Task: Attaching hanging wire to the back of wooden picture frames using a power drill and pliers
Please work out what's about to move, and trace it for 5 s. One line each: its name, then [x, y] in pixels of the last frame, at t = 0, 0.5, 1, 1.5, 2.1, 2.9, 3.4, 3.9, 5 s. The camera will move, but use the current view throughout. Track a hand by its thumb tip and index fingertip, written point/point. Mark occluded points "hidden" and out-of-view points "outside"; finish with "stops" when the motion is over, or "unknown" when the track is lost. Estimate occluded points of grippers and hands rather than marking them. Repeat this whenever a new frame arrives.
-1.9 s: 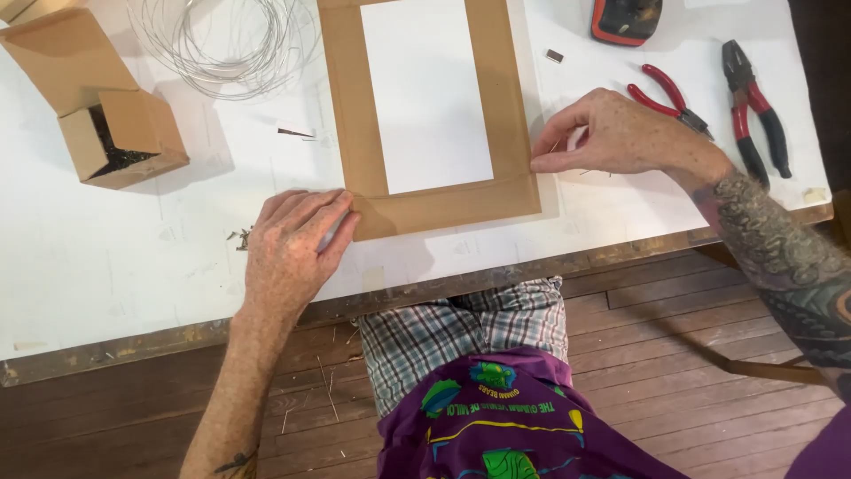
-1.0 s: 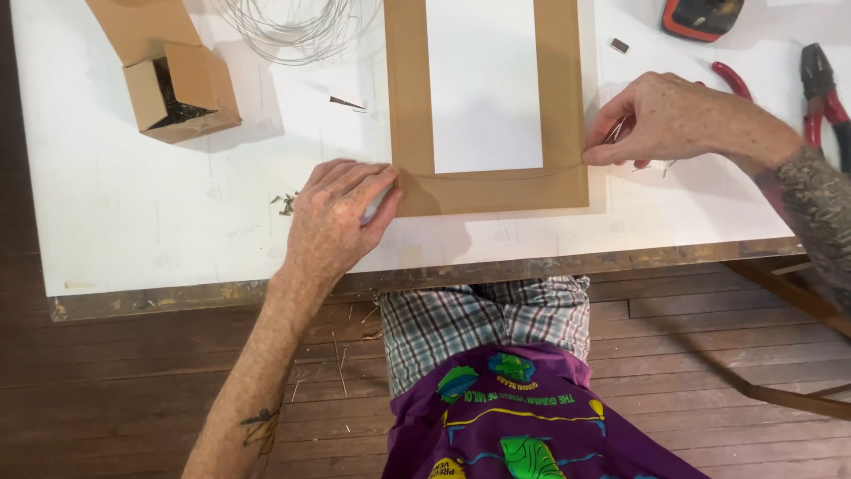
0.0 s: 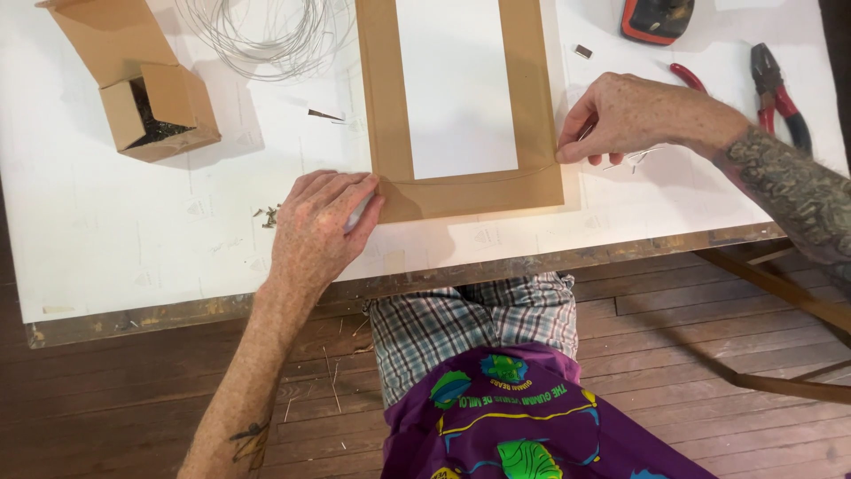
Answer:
small red-handled needle-nose pliers: [690, 79] [690, 79] [690, 79] [690, 79] outside [591, 231] [585, 214] [583, 216] [607, 200]
short length of thin silver wire: [468, 181] [465, 178] [512, 161] [602, 128] [650, 67] [615, 116] [667, 93] [662, 119] [613, 150]
left hand: [378, 194]/[377, 182] [382, 192]/[377, 180] [623, 175]/[630, 97] [601, 230]/[610, 177] [571, 218]/[584, 149] [564, 206]/[573, 152] [567, 200]/[574, 144] [575, 220]/[586, 164] [624, 216]/[638, 225]
right hand: [562, 160]/[569, 168] [546, 156]/[565, 155] [635, 138]/[655, 135] [705, 90]/[702, 58] outside [612, 243]/[582, 229] [576, 223]/[569, 198] [577, 226]/[568, 203] [604, 232]/[691, 145]

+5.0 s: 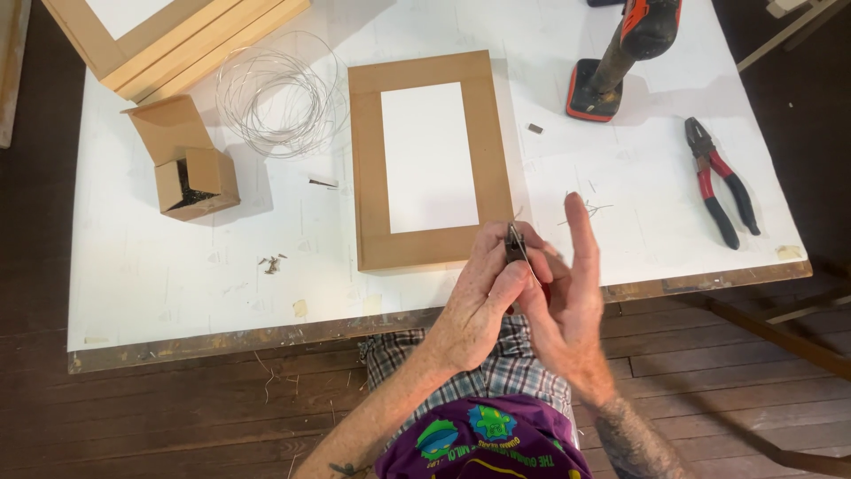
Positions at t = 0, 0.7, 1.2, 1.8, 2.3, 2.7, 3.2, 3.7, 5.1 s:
small red-handled needle-nose pliers: [516, 250] [506, 280] [497, 280] [491, 265] [485, 255] [482, 258] [493, 276] [505, 279] [504, 271]
short length of thin silver wire: [521, 210] [613, 321] [622, 338] [612, 337] [586, 273] [572, 261] [586, 307] [616, 312] hidden
left hand: [524, 262]/[549, 272] [513, 289]/[534, 305] [504, 283]/[516, 306] [492, 278]/[486, 300] [486, 267]/[482, 293] [484, 272]/[478, 294] [494, 286]/[494, 313] [503, 291]/[505, 320] [498, 285]/[475, 296]
right hand: [527, 278]/[583, 206] [531, 249]/[517, 246] [526, 246]/[521, 248] [518, 245]/[513, 249] [541, 255]/[539, 213] [530, 258]/[529, 241] [587, 197]/[518, 217] [538, 225]/[517, 206] [541, 264]/[540, 262]

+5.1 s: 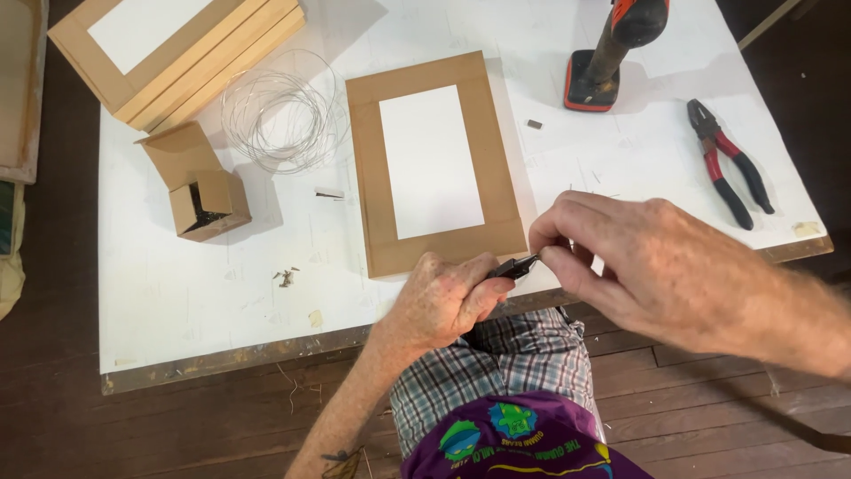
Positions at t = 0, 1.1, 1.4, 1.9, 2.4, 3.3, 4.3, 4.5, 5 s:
short length of thin silver wire: hidden [662, 326] [669, 343] [683, 374] [715, 385] [671, 356] [638, 320] [651, 336] [646, 335]
left hand: [504, 284]/[482, 297] [521, 289]/[509, 297] [512, 286]/[504, 303] [516, 287]/[510, 300] [518, 282]/[505, 297] [515, 285]/[511, 302] [517, 272]/[500, 289] [520, 279]/[504, 299] [523, 280]/[506, 305]
right hand: [543, 260]/[543, 259] [564, 252]/[551, 268] [555, 266]/[560, 226] [553, 251]/[558, 239] [560, 264]/[556, 233] [565, 262]/[557, 258] [568, 254]/[547, 266] [557, 276]/[563, 235] [561, 243]/[557, 273]

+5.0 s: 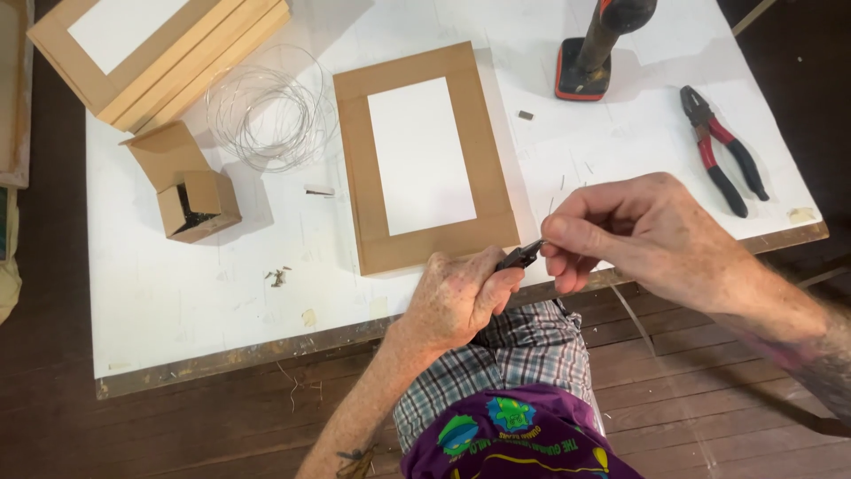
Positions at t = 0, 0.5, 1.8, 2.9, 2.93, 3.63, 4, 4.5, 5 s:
small red-handled needle-nose pliers: [516, 259] [516, 257] [508, 253] [510, 255] [510, 255] [510, 256] [512, 254] [512, 254] [533, 272]
short length of thin silver wire: [638, 326] [676, 365] [647, 327] [641, 341] [638, 340] [679, 363] [635, 312] [611, 241] [612, 223]
left hand: [513, 274]/[498, 298] [507, 269]/[502, 292] [505, 266]/[501, 291] [502, 266]/[507, 286] [503, 267]/[506, 287] [504, 269]/[501, 293] [511, 265]/[496, 283] [491, 247]/[553, 258] [497, 244]/[510, 242]
right hand: [550, 235]/[547, 266] [560, 235]/[549, 227] [551, 254]/[552, 223] [549, 252]/[549, 230] [550, 252]/[549, 232] [554, 249]/[546, 231] [549, 246]/[547, 262] [495, 255]/[481, 270] [513, 286]/[518, 315]

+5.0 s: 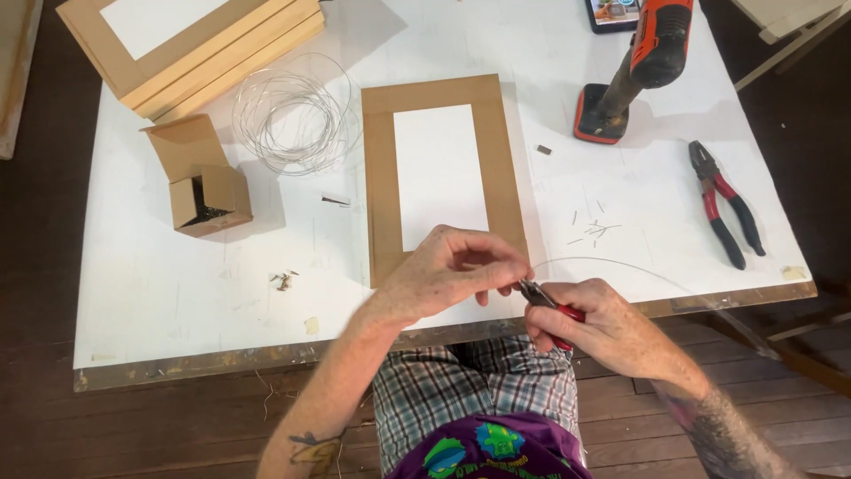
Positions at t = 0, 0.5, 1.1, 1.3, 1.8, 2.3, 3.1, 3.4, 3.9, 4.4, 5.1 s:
small red-handled needle-nose pliers: [548, 305] [543, 312] [552, 285] [552, 282] [571, 273] [578, 317] [562, 284] [562, 278] [548, 276] [546, 291] [535, 287]
short length of thin silver wire: [632, 266] [625, 274] [530, 168] [502, 157] [498, 132] [514, 149] [530, 164] [529, 160] [532, 161] [549, 172] [598, 185]
left hand: [521, 275]/[531, 273] [514, 294]/[518, 286] [527, 269]/[529, 261] [526, 266]/[525, 269] [513, 261]/[507, 257] [520, 264]/[517, 261] [541, 281]/[536, 279] [543, 276]/[536, 277] [540, 279]/[535, 279] [544, 287]/[546, 250] [536, 288]/[546, 261]
right hand: [528, 316]/[529, 345] [522, 315]/[514, 336] [539, 298]/[540, 294] [539, 294]/[549, 281] [558, 299]/[557, 274] [547, 322]/[516, 342] [541, 293]/[542, 299] [540, 281]/[548, 292] [543, 290]/[553, 282] [538, 302]/[550, 304] [533, 309]/[547, 314]

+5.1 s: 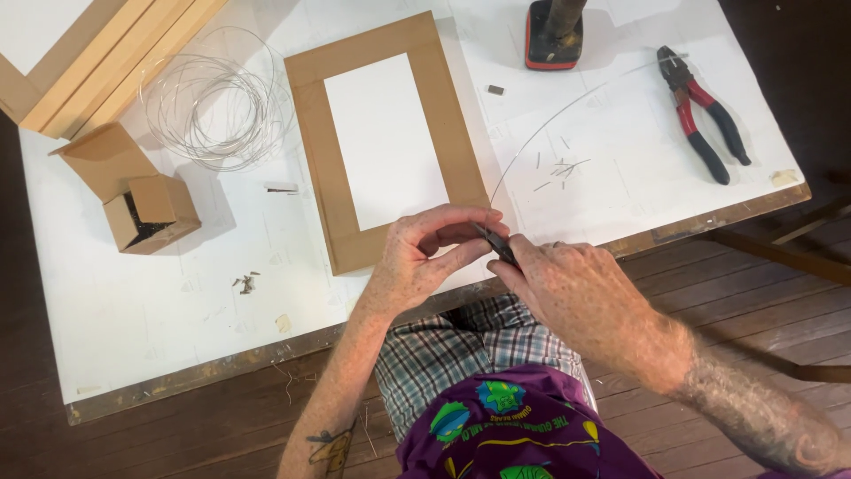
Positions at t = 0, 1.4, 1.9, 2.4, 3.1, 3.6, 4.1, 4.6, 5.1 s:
small red-handled needle-nose pliers: [500, 247] [550, 230] [575, 239] [558, 240] [565, 254] [559, 241] [558, 238] [599, 159] [630, 130]
short length of thin silver wire: [548, 124] [503, 95] [493, 140] [489, 145] [463, 201] [494, 215] [498, 226] [444, 195] [472, 207]
left hand: [496, 251]/[501, 221] [518, 194]/[522, 183] [515, 199]/[512, 190] [501, 196]/[503, 193] [505, 245]/[506, 239] [514, 259]/[507, 247] [520, 262]/[514, 250] [500, 257]/[498, 252] [498, 261]/[496, 256]
right hand: [500, 272]/[518, 274] [541, 242]/[534, 238] [504, 249]/[514, 220] [505, 230]/[513, 220] [511, 246]/[525, 242] [519, 249]/[522, 248] [523, 249]/[528, 254] [578, 173]/[581, 183] [624, 140]/[630, 130]

